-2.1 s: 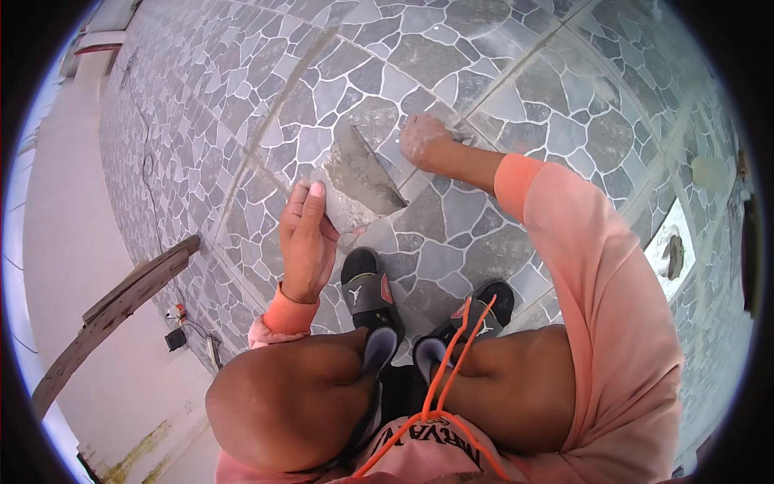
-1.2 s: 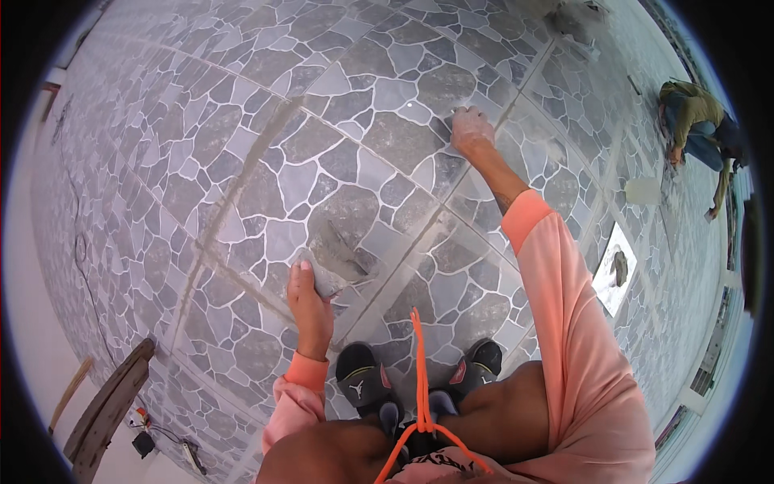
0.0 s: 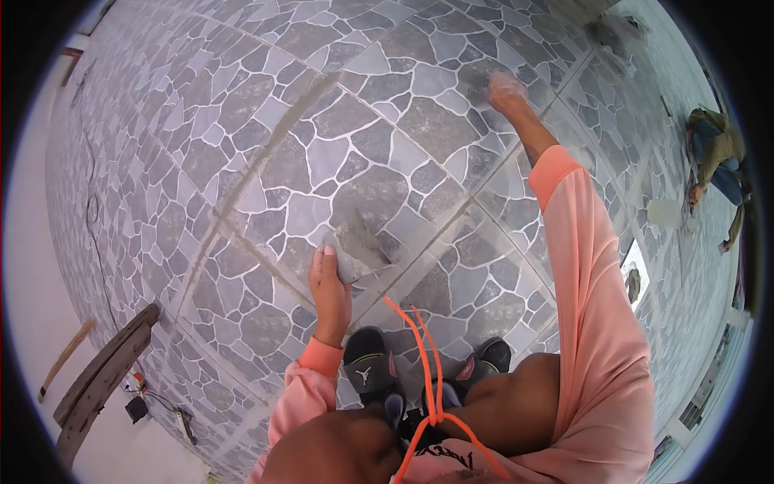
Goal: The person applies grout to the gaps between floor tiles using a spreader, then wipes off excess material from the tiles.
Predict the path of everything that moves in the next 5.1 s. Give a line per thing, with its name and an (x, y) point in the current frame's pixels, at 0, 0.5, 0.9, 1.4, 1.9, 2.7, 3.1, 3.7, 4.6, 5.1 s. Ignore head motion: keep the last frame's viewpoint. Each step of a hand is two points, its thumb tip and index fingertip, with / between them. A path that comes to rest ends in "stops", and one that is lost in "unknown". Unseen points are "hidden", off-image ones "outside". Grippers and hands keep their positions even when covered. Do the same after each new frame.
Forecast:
small metal scraper with gray grout: (359, 246) (345, 248) (350, 173) (357, 166) (355, 166) (360, 168) (349, 163) (367, 136) (370, 130) (372, 128)
wide dark metal grout spreader: (470, 115) (469, 120) (448, 115) (426, 28) (368, 54) (422, 54) (449, 34) (367, 9) (382, 23) (392, 42)
left hand: (326, 251)/(337, 248) (319, 246)/(329, 245) (327, 157)/(329, 152) (337, 152)/(337, 145) (340, 157)/(340, 150) (344, 157)/(344, 150) (332, 144)/(335, 147) (347, 124)/(350, 127) stops
right hand: (477, 97)/(476, 86) (480, 134)/(474, 120) (468, 128)/(457, 115) (438, 32)/(428, 24) (386, 56)/(373, 54) (448, 56)/(433, 50) (468, 34)/(455, 35) (384, 26)/(379, 23) (387, 14)/(382, 12) (406, 37)/(386, 38)

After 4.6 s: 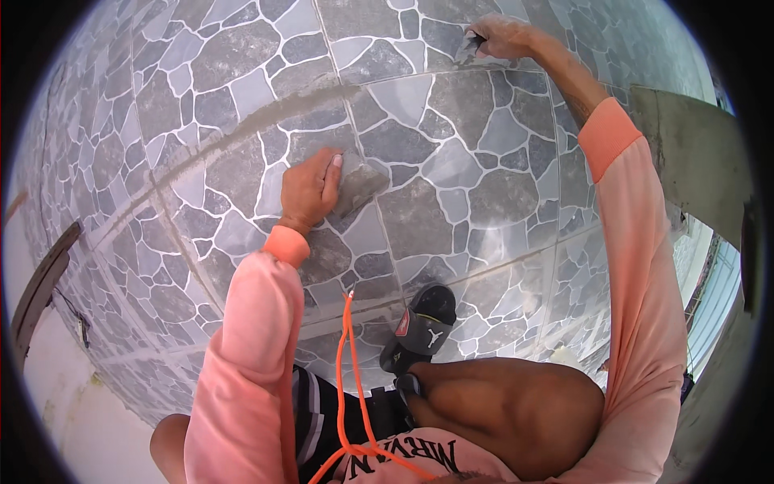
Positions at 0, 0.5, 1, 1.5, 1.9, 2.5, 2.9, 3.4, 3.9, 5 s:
wide dark metal grout spreader: (469, 47) (460, 84) (462, 81) (496, 29) (563, 51) (578, 65) (564, 66) (582, 87) (581, 86) (560, 63)
right hand: (484, 44)/(480, 36) (479, 91)/(457, 75) (489, 86)/(471, 71) (513, 46)/(507, 36) (553, 37)/(554, 38) (562, 47)/(568, 52) (545, 47)/(550, 51) (566, 72)/(569, 76) (573, 68)/(576, 67) (571, 62)/(566, 54)

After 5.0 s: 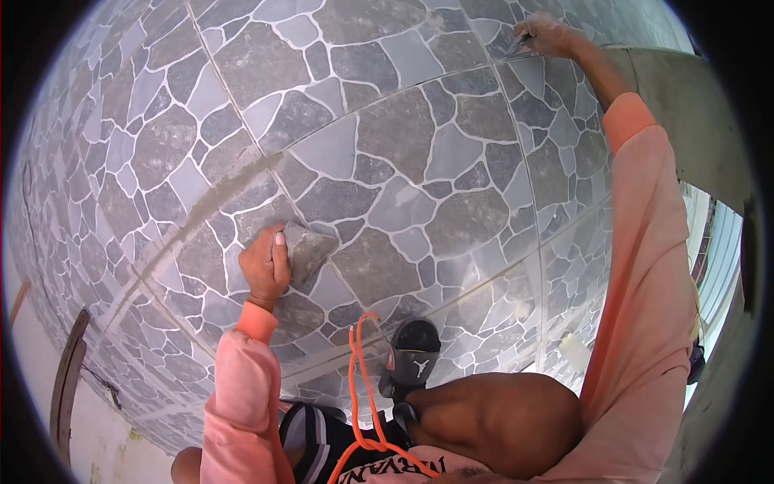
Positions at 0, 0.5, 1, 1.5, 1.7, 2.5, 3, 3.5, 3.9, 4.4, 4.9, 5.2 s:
wide dark metal grout spreader: (515, 45) (517, 60) (486, 39) (513, 56) (533, 63) (513, 58) (514, 66) (482, 46) (497, 23) (497, 21) (502, 41) (497, 39)
right hand: (526, 41)/(520, 33) (507, 39)/(515, 43) (487, 43)/(496, 42) (487, 34)/(495, 33) (509, 34)/(514, 36) (496, 38)/(498, 30) (500, 48)/(505, 41) (489, 49)/(495, 45) (495, 31)/(497, 21) (486, 15)/(495, 13) (490, 27)/(496, 20) (482, 20)/(494, 20)

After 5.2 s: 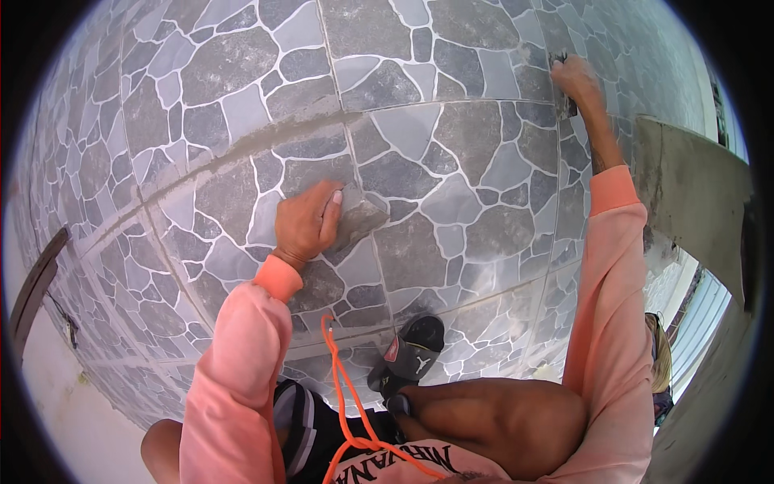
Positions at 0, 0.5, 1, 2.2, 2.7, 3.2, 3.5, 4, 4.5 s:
small metal scraper with gray grout: (356, 218) (357, 211) (356, 217) (358, 217) (342, 216) (335, 213) (228, 227) (290, 317) (413, 316)
wide dark metal grout spreader: (562, 85) (551, 51) (552, 44) (557, 84) (492, 56) (500, 118) (503, 186) (469, 294) (439, 375)
left hand: (338, 196)/(340, 190) (339, 199)/(340, 192) (335, 201)/(338, 193) (336, 193)/(338, 188) (331, 189)/(332, 186) (304, 184)/(309, 190) (192, 192)/(205, 207) (249, 335)/(258, 267) (360, 307)/(378, 275)
right hand: (557, 65)/(564, 68) (549, 45)/(552, 44) (546, 27)/(553, 29) (557, 75)/(563, 73) (519, 51)/(524, 50) (509, 130)/(514, 122) (498, 183)/(505, 174) (474, 296)/(476, 285) (447, 381)/(453, 364)

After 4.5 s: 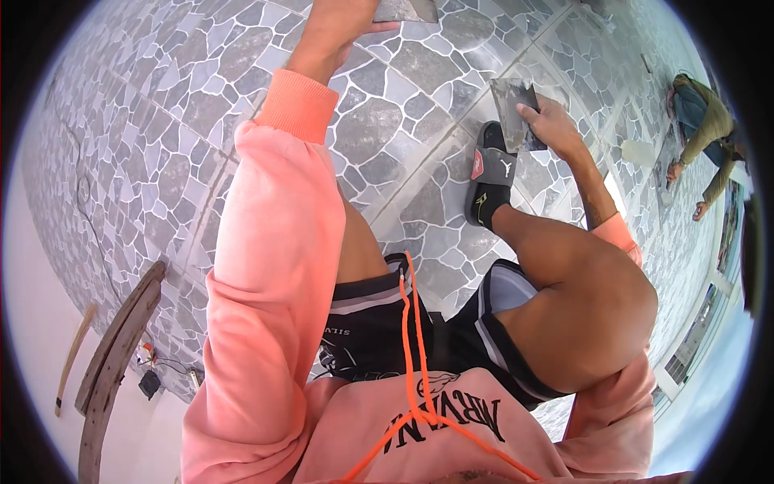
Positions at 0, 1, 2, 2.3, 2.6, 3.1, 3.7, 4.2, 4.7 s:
small metal scraper with gray grout: (408, 7) (229, 76) hidden hidden hidden (379, 32) (542, 56) (596, 163) (577, 149)
wide dark metal grout spreader: (518, 115) (370, 20) (497, 136) (479, 88) (389, 133) (526, 122) (558, 153) (566, 200) (555, 214)
left hand: (385, 20)/outside (194, 52)/(205, 57) outside/(348, 8) outside/(401, 4) outside/(398, 0) outside/(382, 8) (527, 51)/(510, 41) (592, 154)/(572, 142) (576, 143)/(567, 142)
right hand: (522, 107)/(522, 104) (354, 14)/(351, 8) (506, 136)/(499, 130) (492, 98)/(492, 93) (405, 136)/(402, 131) (535, 125)/(537, 122) (566, 147)/(561, 145) (582, 209)/(579, 193) (567, 225)/(576, 214)

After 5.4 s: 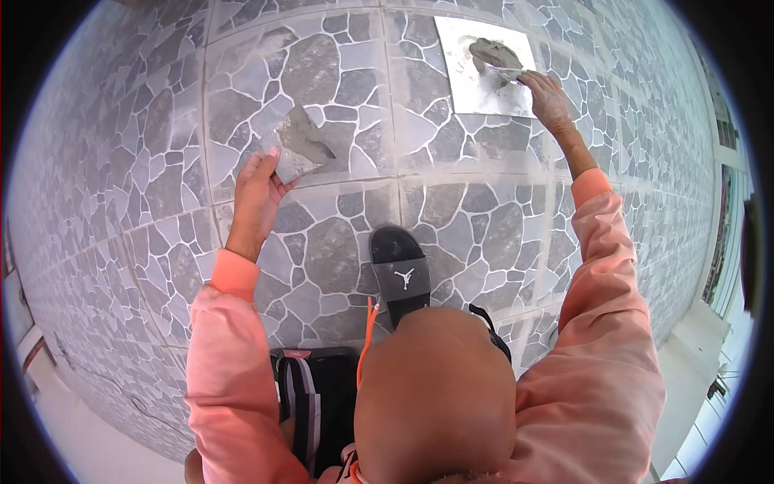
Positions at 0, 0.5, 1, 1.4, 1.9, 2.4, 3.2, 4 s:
small metal scraper with gray grout: (299, 145) (316, 146) (319, 142) (335, 133) (362, 119) (372, 67) (338, 90) (301, 103)
wide dark metal grout spreader: (505, 74) (513, 65) (503, 74) (513, 94) (533, 62) (539, 61) (301, 82) (347, 103)
left hand: (272, 148)/(281, 151) (288, 149)/(298, 151) (293, 145)/(303, 144) (308, 135)/(315, 141) (348, 126)/(351, 126) (373, 88)/(368, 90) (329, 129)/(333, 120) (304, 133)/(313, 135)
right hand: (537, 89)/(522, 73) (538, 72)/(530, 63) (530, 87)/(513, 74) (529, 90)/(520, 81) (543, 69)/(534, 63) (537, 76)/(537, 58) (346, 119)/(334, 109) (352, 146)/(364, 133)

